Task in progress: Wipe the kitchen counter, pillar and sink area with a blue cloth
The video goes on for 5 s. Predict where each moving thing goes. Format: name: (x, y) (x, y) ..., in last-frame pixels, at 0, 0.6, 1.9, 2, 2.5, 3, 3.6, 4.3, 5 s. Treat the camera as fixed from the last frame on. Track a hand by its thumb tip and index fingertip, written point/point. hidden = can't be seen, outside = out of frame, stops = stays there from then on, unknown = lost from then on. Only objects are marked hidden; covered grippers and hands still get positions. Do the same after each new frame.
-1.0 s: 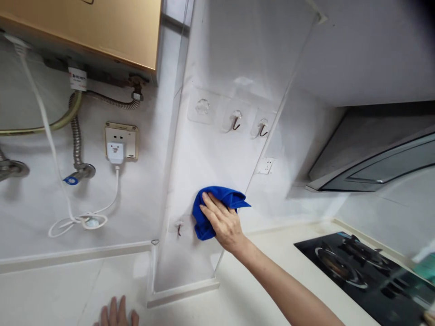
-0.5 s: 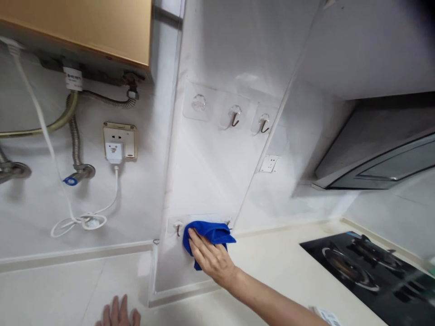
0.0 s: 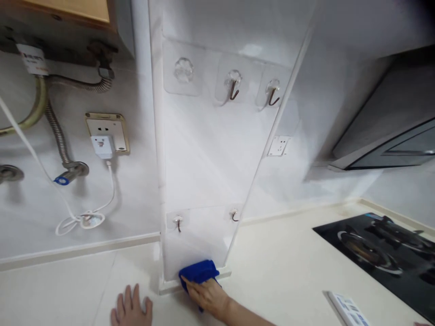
blue cleaning cloth: (199, 276) (200, 302) (204, 308) (191, 323) (271, 316) (297, 312) outside outside outside
left hand: (143, 301)/(136, 289) (144, 300)/(136, 287) outside/(154, 323) outside/(154, 323) outside/(153, 320) outside/(155, 322) outside stops
right hand: (197, 296)/(185, 288) (194, 319)/(184, 300) outside/(189, 303) outside/(177, 325) outside/(258, 308) (278, 323)/(282, 297) outside outside outside

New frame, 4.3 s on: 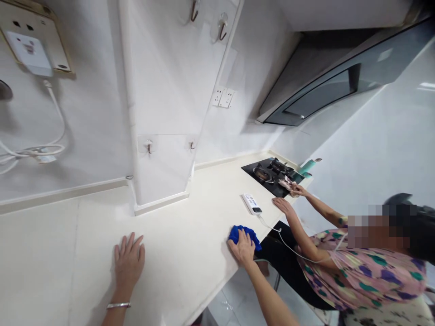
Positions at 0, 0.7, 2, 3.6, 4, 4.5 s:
blue cleaning cloth: (244, 238) (229, 247) (166, 278) (109, 211) (109, 201) (106, 229)
left hand: (140, 246)/(141, 238) (137, 249)/(141, 238) (167, 287)/(166, 263) (124, 206)/(126, 199) (121, 194)/(124, 190) (121, 221)/(126, 215)
right hand: (231, 242)/(237, 230) (220, 263)/(221, 244) (170, 260)/(167, 257) unknown

